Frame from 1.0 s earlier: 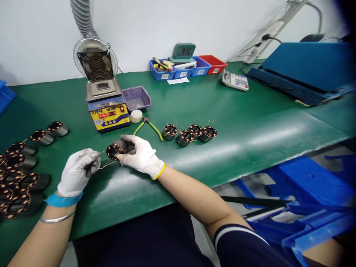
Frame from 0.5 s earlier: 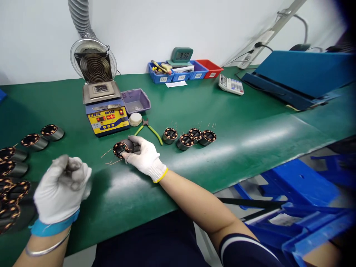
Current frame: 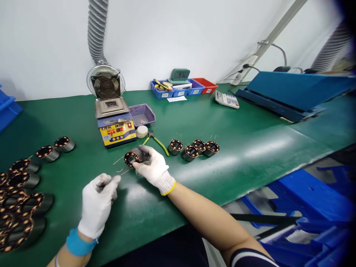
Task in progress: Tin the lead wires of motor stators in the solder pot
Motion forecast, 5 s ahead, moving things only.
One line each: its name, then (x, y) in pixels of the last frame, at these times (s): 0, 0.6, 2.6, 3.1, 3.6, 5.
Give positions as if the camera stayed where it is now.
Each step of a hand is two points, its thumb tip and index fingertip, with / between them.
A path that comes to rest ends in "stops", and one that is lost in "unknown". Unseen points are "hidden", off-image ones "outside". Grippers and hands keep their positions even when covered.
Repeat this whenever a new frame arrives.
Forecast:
copper-wound motor stator: (134, 156) (133, 120) hidden hidden (115, 87) (103, 94)
left hand: (119, 173)/(113, 186) (129, 180)/(128, 182) unknown
right hand: (131, 165)/(137, 148) (128, 127)/(135, 109) unknown

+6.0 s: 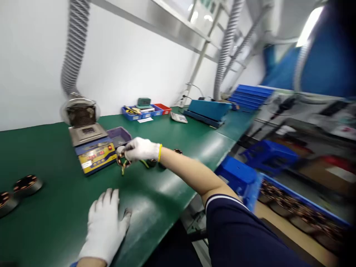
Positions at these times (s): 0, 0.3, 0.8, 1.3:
copper-wound motor stator: (123, 158) (179, 170) (179, 169) hidden
left hand: (124, 207)/(115, 190) (128, 206)/(117, 191) (124, 231)/(113, 214) outside
right hand: (127, 157)/(126, 158) (179, 168)/(180, 170) (147, 230)/(135, 216) (75, 247)/(59, 239)

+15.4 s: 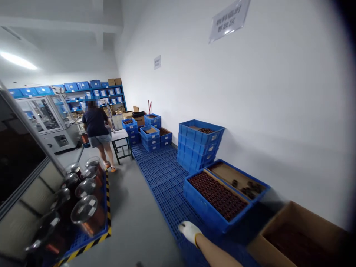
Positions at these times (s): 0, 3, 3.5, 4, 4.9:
white-topped cart with black frame: (118, 135) (114, 130) (112, 129) (116, 125) (123, 122)
right hand: (181, 228)/(184, 230) (112, 133)/(112, 133) (112, 132)/(115, 131) (117, 129)/(119, 128) (124, 122)/(124, 122)

